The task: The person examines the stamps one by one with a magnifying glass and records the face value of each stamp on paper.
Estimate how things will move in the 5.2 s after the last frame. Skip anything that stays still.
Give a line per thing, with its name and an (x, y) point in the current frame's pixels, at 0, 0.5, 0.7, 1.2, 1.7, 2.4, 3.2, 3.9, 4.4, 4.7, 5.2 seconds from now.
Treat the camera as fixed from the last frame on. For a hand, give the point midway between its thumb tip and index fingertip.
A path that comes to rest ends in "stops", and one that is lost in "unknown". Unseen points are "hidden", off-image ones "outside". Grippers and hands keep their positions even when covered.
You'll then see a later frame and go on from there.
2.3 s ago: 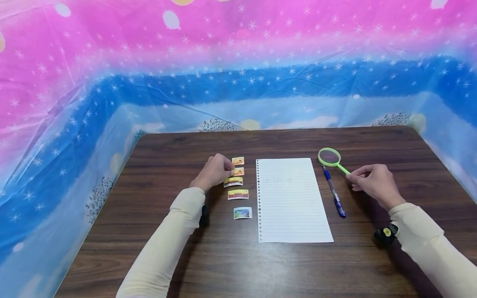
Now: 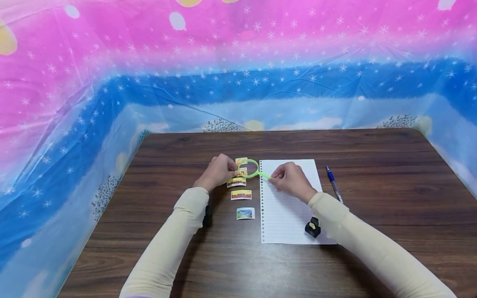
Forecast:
green magnifying glass: (253, 170) (251, 170) (251, 170) (253, 168) (266, 166) (313, 163) (344, 164) stops
left hand: (234, 170) (234, 171) (234, 171) (234, 171) (234, 171) (234, 171) (234, 171) (234, 170) (235, 167) (248, 174) (267, 194)
right hand: (265, 179) (263, 180) (263, 180) (264, 178) (278, 177) (322, 175) (348, 177) (348, 180) (350, 177) (343, 178) (331, 187)

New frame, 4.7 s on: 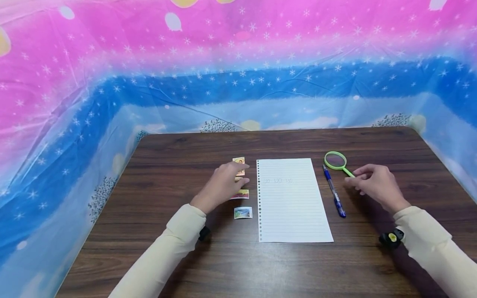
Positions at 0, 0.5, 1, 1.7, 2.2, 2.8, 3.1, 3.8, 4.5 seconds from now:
blue ballpoint pen: (334, 191) (334, 191) (334, 191) (337, 185) (336, 176) (337, 170) (338, 168) (340, 166) (344, 162)
left hand: (245, 173) (264, 193) (277, 207) (276, 212) stops
right hand: (339, 176) (328, 185) (324, 192) (329, 188) (331, 179) (331, 171) (332, 168) (330, 164) (326, 162)

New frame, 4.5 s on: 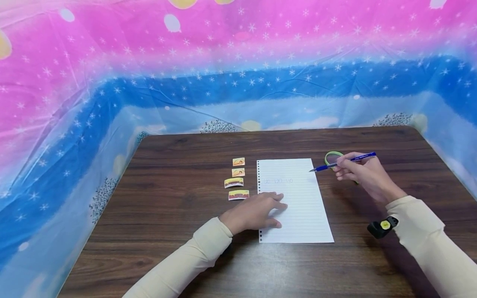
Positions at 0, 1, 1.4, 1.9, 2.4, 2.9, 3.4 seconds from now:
blue ballpoint pen: (343, 162) (333, 167) (328, 169) stops
right hand: (326, 162) (308, 170) (303, 172) stops

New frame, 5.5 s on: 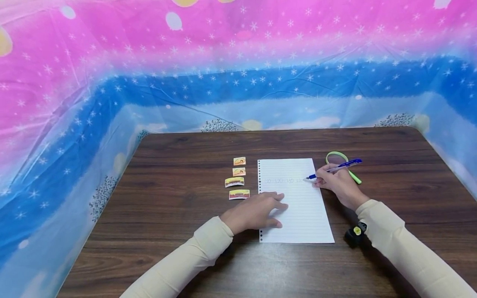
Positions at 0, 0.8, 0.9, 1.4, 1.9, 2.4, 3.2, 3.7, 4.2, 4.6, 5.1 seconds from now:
blue ballpoint pen: (334, 170) (331, 170) (332, 170) (332, 170) (337, 173) (343, 175) (347, 175) (346, 177) (338, 185) (335, 189) (331, 192)
right hand: (308, 171) (307, 172) (307, 171) (307, 171) (312, 174) (323, 174) (334, 174) (337, 178) (334, 187) (330, 192) (326, 194)

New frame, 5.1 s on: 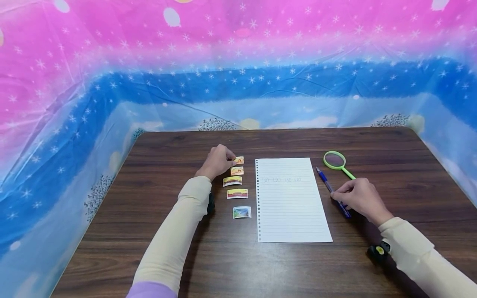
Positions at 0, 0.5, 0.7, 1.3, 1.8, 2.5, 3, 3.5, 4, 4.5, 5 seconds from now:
green magnifying glass: (338, 162) (338, 162) (338, 162) (338, 162) (337, 163) (300, 150) (267, 155) (251, 159) (250, 160) (254, 159) (271, 156)
right hand: (324, 194) (331, 184) (337, 179) (342, 178) (343, 178) (307, 162) (276, 165) (261, 168) (259, 169) (264, 169) (283, 169)

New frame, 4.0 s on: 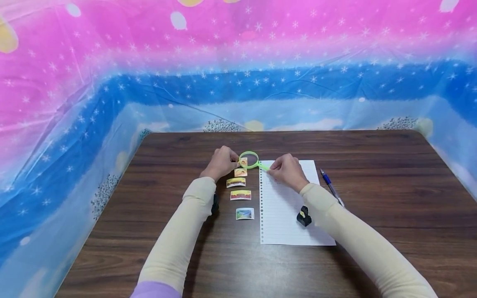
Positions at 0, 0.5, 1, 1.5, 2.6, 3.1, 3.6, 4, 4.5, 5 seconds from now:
green magnifying glass: (253, 161) (258, 160) (275, 158) (305, 157) (340, 166) stops
right hand: (263, 170) (268, 170) (287, 170) (315, 171) (347, 180) (348, 183) (347, 184) (350, 181) (342, 181) (331, 187)

